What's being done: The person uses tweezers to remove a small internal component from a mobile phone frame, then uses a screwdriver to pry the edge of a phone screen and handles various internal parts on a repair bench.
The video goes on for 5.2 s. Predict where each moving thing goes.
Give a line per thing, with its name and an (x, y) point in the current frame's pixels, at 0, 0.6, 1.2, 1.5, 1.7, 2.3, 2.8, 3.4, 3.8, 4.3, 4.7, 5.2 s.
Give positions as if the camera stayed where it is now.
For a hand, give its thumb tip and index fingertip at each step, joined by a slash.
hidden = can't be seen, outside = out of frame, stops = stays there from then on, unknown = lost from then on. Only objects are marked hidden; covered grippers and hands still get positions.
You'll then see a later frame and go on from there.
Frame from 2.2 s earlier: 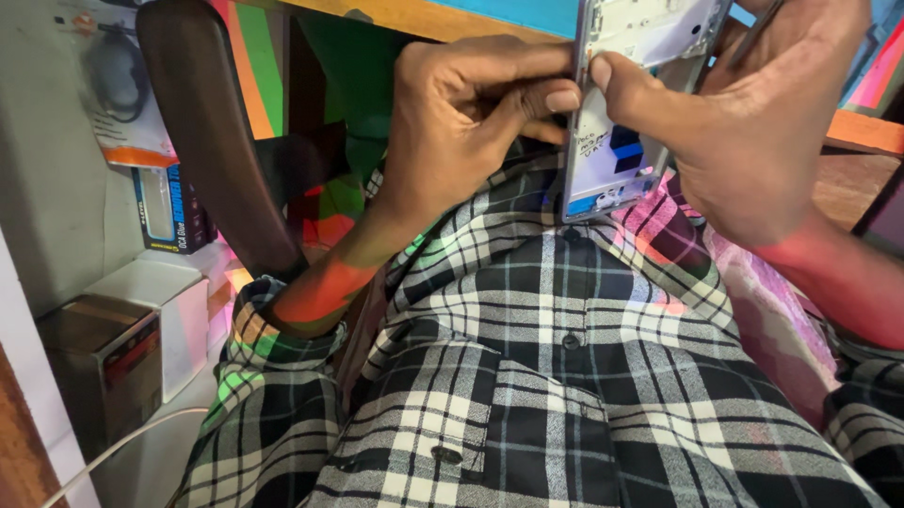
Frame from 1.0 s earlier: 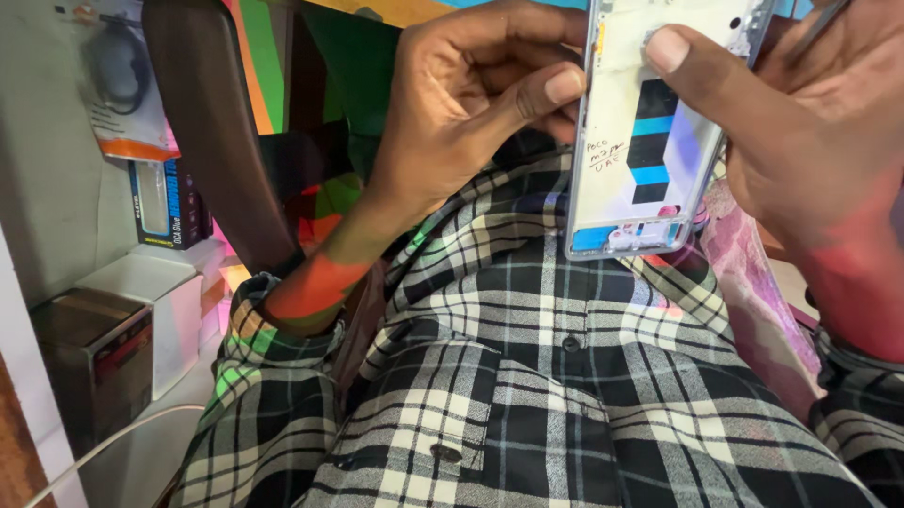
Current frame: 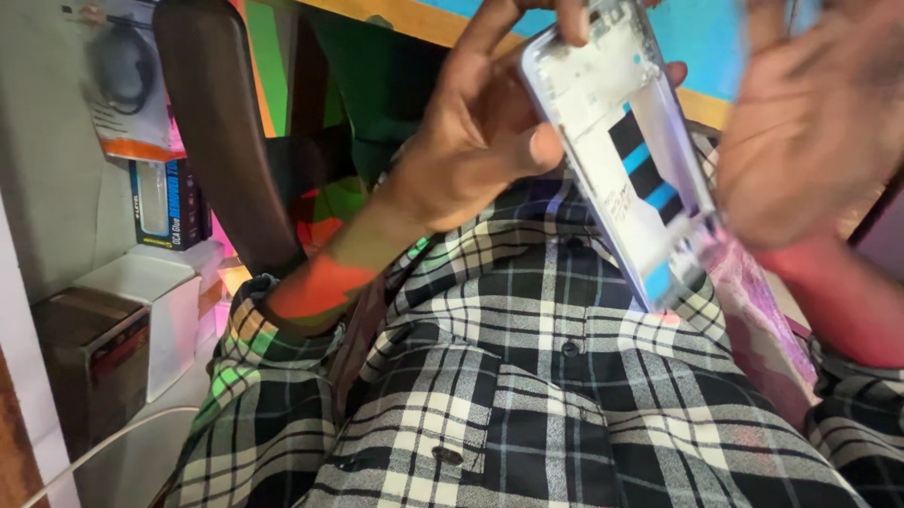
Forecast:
lavender phone frame with black and blue strips: (621, 152) (535, 186) (556, 186) (558, 192) (561, 194) (561, 191) (561, 193) (554, 198) (604, 211) (569, 208) stops
silver metal tweezers: (791, 14) (775, 46) (758, 79) (744, 173) (742, 182) (734, 191) (735, 202) (717, 153) (709, 158) (706, 123) (688, 128) (697, 132)
left hand: (551, 165)/outside (550, 170)/(528, 81) (558, 180)/(543, 116) (556, 189)/(539, 122) (556, 192)/(545, 122) (551, 193)/(550, 121) (557, 193)/(548, 122) (537, 214)/(537, 136) (512, 163)/(611, 83) (549, 166)/(562, 82) (562, 180)/(568, 102) (563, 181)/(563, 105)
right hand: (749, 33)/(747, 19) outside (756, 90)/(730, 68) (724, 154)/(744, 139) (701, 175)/(731, 160) (670, 195)/(699, 172) (660, 193)/(668, 176) (707, 160)/(715, 128) (680, 159)/(709, 114) (681, 137)/(650, 135) (662, 138)/(655, 121) (650, 141)/(637, 133)

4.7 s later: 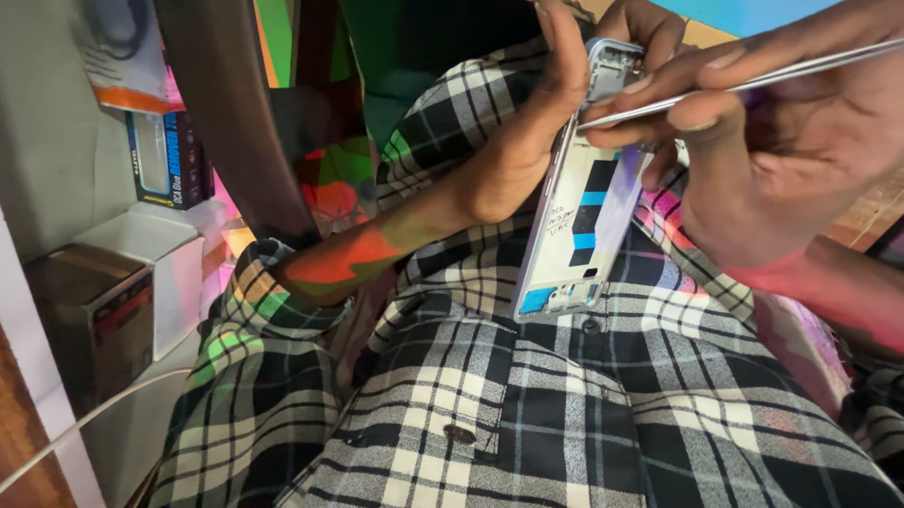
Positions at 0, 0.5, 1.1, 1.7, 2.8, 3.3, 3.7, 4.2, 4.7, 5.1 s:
silver metal tweezers: (746, 85) (751, 90) (751, 99) (749, 80) (746, 82) (746, 80) (746, 80) (729, 64) (706, 79) (704, 80)
left hand: (584, 148)/(595, 58) (584, 149)/(588, 62) (584, 139)/(578, 52) (585, 130)/(570, 44) (588, 116)/(556, 28) (593, 124)/(555, 27) (589, 127)/(557, 30) (570, 101)/(558, 14) stops
right hand: (714, 96)/(703, 76) (694, 101)/(677, 93) (670, 103)/(662, 92) (681, 91)/(699, 57) (679, 97)/(719, 56) (667, 78)/(696, 56) (637, 102)/(662, 66) (642, 92)/(666, 64) stops

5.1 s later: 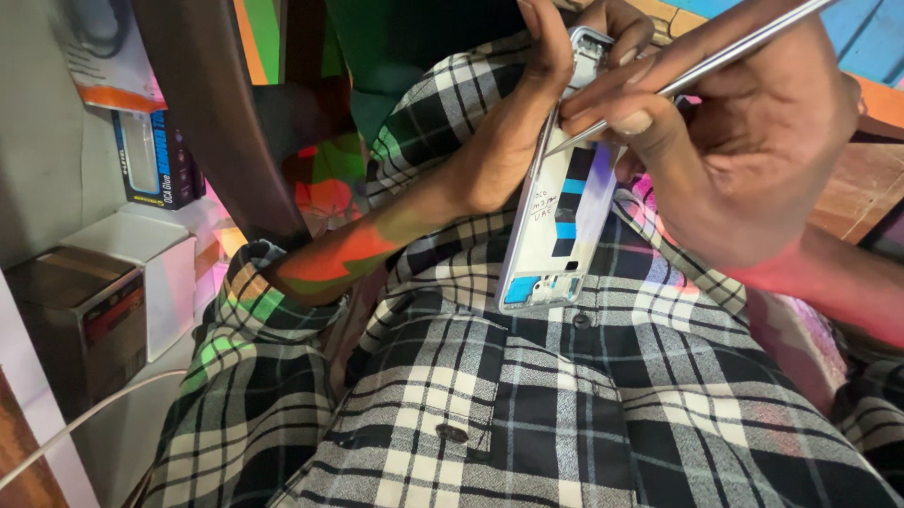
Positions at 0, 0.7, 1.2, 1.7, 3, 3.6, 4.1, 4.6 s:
lavender phone frame with black and blue strips: (565, 175) (568, 178) (557, 199) (534, 166) (530, 158) (528, 158) (528, 172) (537, 174)
silver metal tweezers: (695, 73) (718, 77) (728, 73) (719, 161) (743, 270) (732, 249) (724, 229) (730, 228)
left hand: (565, 92)/(543, 6) (584, 112)/(552, 17) (575, 100)/(582, 65) (556, 42)/(549, 36) (579, 70)/outside (574, 60)/(533, 12) (495, 58)/(515, 13) (502, 61)/(523, 8)
right hand: (633, 86)/(660, 62) (606, 114)/(650, 69) (683, 96)/(688, 71) (695, 154)/(672, 110) (673, 248)/(652, 206) (655, 240)/(636, 193) (651, 261)/(655, 194) (658, 244)/(621, 173)

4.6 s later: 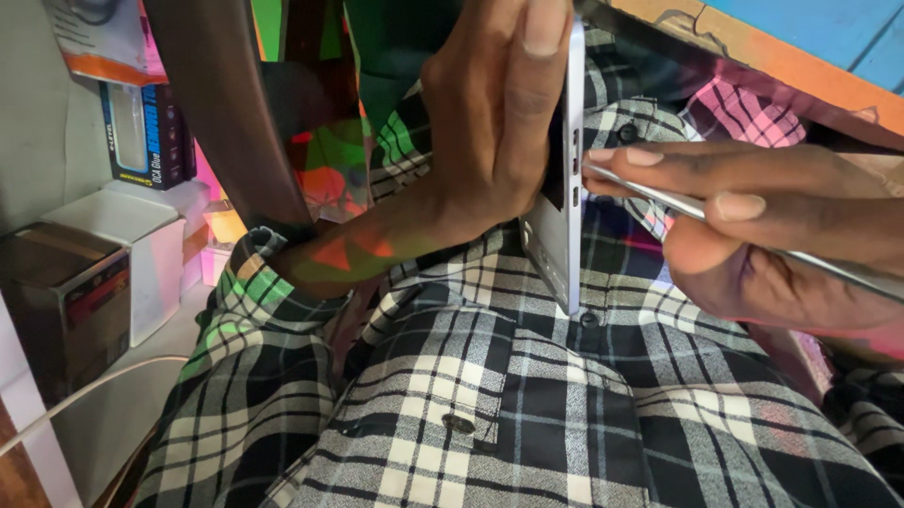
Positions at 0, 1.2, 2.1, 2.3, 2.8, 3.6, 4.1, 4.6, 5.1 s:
lavender phone frame with black and blue strips: (562, 167) (563, 166) (563, 167) (572, 170) (573, 170) (571, 171) (572, 170) (529, 169) (584, 180)
silver metal tweezers: (751, 230) (744, 252) (747, 252) (767, 232) (755, 243) (751, 257) (750, 254) (764, 221) (741, 155)
left hand: (535, 45)/outside (542, 44)/(556, 5) (546, 35)/(553, 20) (559, 37)/(559, 37) (560, 44)/(562, 41) (562, 46)/(565, 32) (568, 37)/(565, 39) (494, 43)/(569, 18) (540, 23)/(637, 38)
right hand: (675, 244)/(641, 170) (695, 217)/(635, 196) (699, 229)/(653, 200) (722, 240)/(685, 174) (712, 214)/(640, 193) (700, 217)/(633, 190) (693, 201)/(637, 188) (709, 217)/(677, 165) (670, 157)/(681, 98)

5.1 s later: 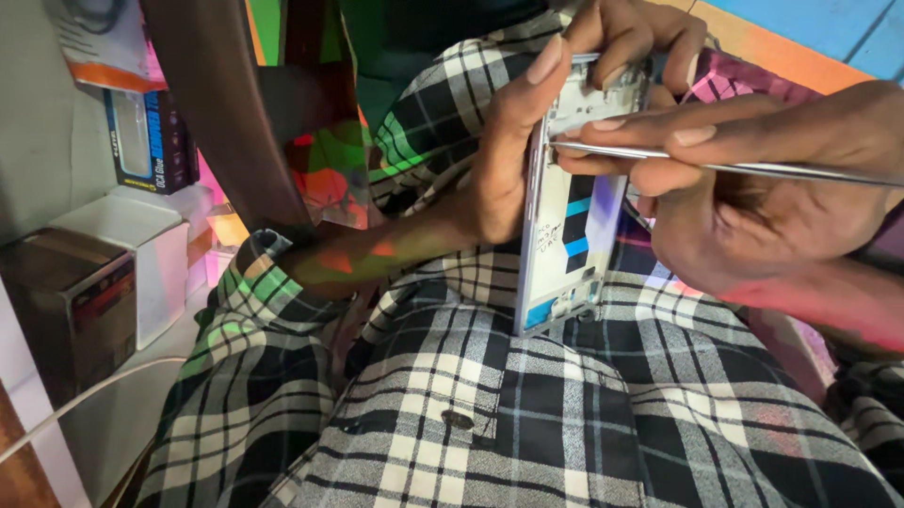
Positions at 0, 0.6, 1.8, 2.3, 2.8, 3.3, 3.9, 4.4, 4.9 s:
lavender phone frame with black and blue strips: (579, 192) (575, 186) (566, 175) (563, 172) (562, 172) (565, 174) (548, 200) (547, 243) (486, 141)
silver metal tweezers: (732, 167) (725, 182) (709, 192) (707, 164) (703, 173) (704, 171) (749, 136) outside hidden
left hand: (533, 44)/(628, 54) (535, 44)/(621, 57) (540, 43)/(581, 68) (544, 34)/(582, 63) (537, 47)/(579, 58) (562, 78)/(590, 60) (535, 78)/(562, 60) (578, 262)/(646, 97) (496, 76)/outside
right hand: (664, 168)/(672, 111) (645, 187)/(633, 145) (625, 168)/(610, 158) (640, 147)/(634, 139) (596, 176)/(633, 139) (602, 174)/(642, 137) (676, 125)/(693, 97) (615, 69)/(624, 31) (601, 64)/(593, 24)

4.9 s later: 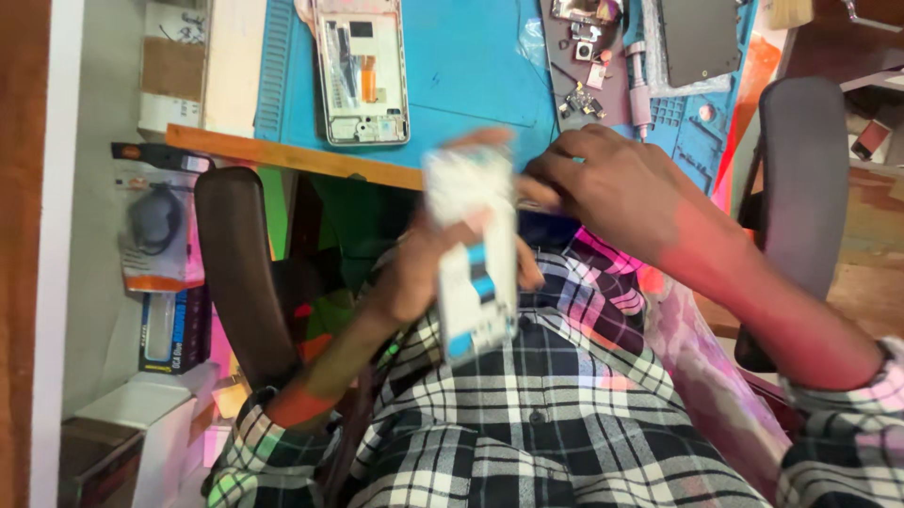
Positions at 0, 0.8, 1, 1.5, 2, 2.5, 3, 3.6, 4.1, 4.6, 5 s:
lavender phone frame with black and blue strips: (473, 254) (322, 22) (336, 17) (357, 21) (356, 25) (363, 28) (349, 27) (374, 32) (466, 41) (548, 55) (529, 37)
small clear plastic parts bag: hidden hidden hidden hidden hidden hidden (522, 1) outside outside outside outside
left hand: (476, 217)/(497, 133) outside outside outside outside outside outside outside outside (631, 19)/outside outside
right hand: (558, 195)/(550, 169) (497, 78)/(504, 16) (504, 79)/(505, 37) (489, 161)/(500, 106) (499, 166)/(507, 98) (594, 479)/(524, 426) (569, 70)/(563, 44) outside outside outside outside

